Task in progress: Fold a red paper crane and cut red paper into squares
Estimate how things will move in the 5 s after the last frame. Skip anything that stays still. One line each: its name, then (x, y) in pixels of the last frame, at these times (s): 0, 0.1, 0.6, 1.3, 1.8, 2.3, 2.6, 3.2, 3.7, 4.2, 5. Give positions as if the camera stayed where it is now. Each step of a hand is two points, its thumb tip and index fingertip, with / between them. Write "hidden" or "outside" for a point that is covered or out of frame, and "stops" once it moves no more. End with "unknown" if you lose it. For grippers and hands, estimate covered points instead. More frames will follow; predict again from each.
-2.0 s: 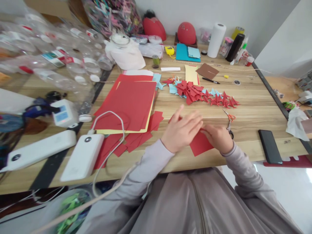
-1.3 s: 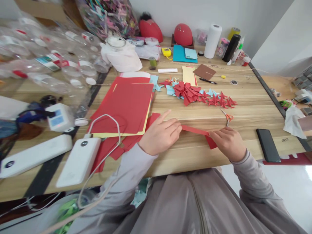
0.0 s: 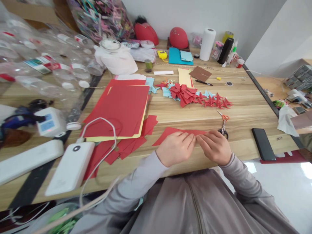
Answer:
red paper square: (181, 133) (181, 132) (188, 131) (197, 129) (188, 134) (191, 125) (192, 121) (183, 102) (174, 102) stops
small orange-handled scissors: (224, 117) (224, 117) (224, 117) (224, 117) (224, 117) (224, 117) (224, 117) (224, 117) (224, 117) (225, 116) (198, 112)
left hand: (194, 142)/(195, 139) (195, 142)/(194, 141) (161, 127)/(165, 126) (182, 137)/(187, 133) (167, 132)/(180, 127) (168, 128)/(179, 126) (158, 109)/(160, 108) (181, 110)/(179, 106) (175, 108)/(173, 105) (175, 109)/(173, 105) (169, 106)/(171, 106)
right hand: (202, 142)/(195, 141) (201, 143)/(195, 142) (215, 136)/(208, 136) (209, 132)/(205, 131) (211, 132)/(205, 132) (212, 127)/(210, 118) (216, 123)/(210, 122) (207, 119)/(207, 125) (227, 126)/(228, 129) (228, 118)/(226, 116) (194, 116)/(196, 113)

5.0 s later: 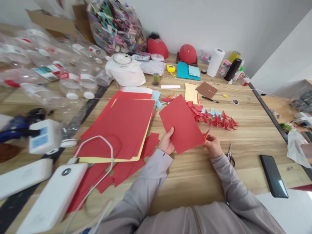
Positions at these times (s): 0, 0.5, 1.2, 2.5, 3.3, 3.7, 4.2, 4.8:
red paper square: (181, 124) (179, 126) (178, 125) (175, 121) (174, 123) (178, 121) (174, 120) (172, 120)
small orange-handled scissors: (206, 136) (206, 142) (205, 143) (208, 143) (207, 143) (206, 144) (203, 144) (201, 145)
left hand: (175, 127)/(177, 125) (174, 126)/(174, 123) (174, 126)/(173, 122) (170, 129)/(169, 121) (174, 127)/(172, 122) (177, 126)/(175, 122) (174, 124)/(171, 122) (172, 124)/(170, 124)
right hand: (201, 140)/(202, 135) (209, 146)/(197, 144) (210, 147)/(198, 146) (214, 146)/(195, 134) (212, 145)/(195, 133) (210, 147)/(195, 135) (207, 150)/(195, 143) (206, 151)/(193, 146)

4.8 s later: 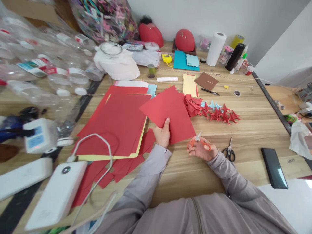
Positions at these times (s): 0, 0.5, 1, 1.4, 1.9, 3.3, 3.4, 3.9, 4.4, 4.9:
red paper square: (169, 115) (171, 115) (171, 115) (172, 116) (169, 114) (170, 114) (167, 114) (167, 114) (177, 119) (178, 119)
small orange-handled scissors: (199, 141) (201, 141) (202, 138) (203, 136) (204, 136) (208, 135) (206, 137) (205, 139) stops
right hand: (205, 146)/(192, 141) (208, 144)/(194, 140) (210, 139)/(195, 139) (212, 136)/(200, 138) (211, 132)/(198, 138) (218, 135)/(199, 132) (216, 138)/(196, 134) (214, 140)/(194, 136) (212, 140)/(199, 143) (212, 136)/(198, 142)

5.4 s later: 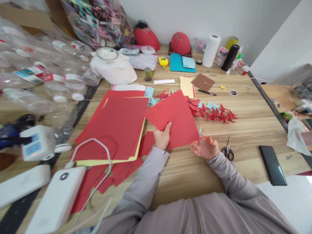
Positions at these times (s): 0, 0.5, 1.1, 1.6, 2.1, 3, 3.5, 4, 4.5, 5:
red paper square: (175, 119) (172, 119) (165, 116) (164, 116) (164, 116) (173, 121) (177, 123) stops
left hand: (170, 122)/(168, 123) (168, 122)/(165, 122) (164, 119)/(161, 118) stops
right hand: (209, 137)/(198, 141) (217, 136)/(205, 136) (213, 146)/(201, 146) (210, 144)/(200, 145) (211, 142)/(201, 145) (209, 140)/(199, 148) (209, 140)/(199, 147) (207, 139)/(195, 138) (209, 136)/(198, 144) (209, 136)/(199, 141)

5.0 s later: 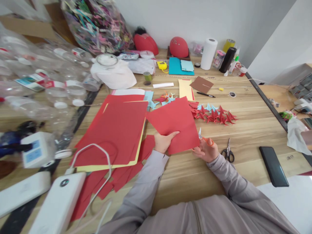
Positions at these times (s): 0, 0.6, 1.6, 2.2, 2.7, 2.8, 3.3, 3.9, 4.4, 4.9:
red paper square: (176, 125) (176, 125) (178, 127) (178, 126) (180, 130) (179, 132) stops
right hand: (208, 138)/(198, 144) (208, 135)/(199, 145) (208, 134)/(199, 143) (209, 139)/(202, 142) (209, 140)/(195, 136) (208, 142)/(194, 139) (208, 140)/(197, 142) (205, 135)/(201, 141) stops

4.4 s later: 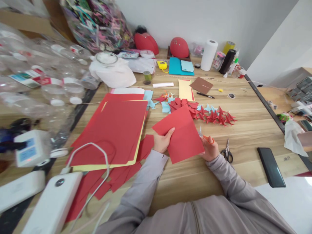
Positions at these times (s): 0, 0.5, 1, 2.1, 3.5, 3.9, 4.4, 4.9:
red paper square: (179, 133) (180, 134) (179, 135) (182, 140) (184, 137) (181, 138) (183, 138) (183, 141)

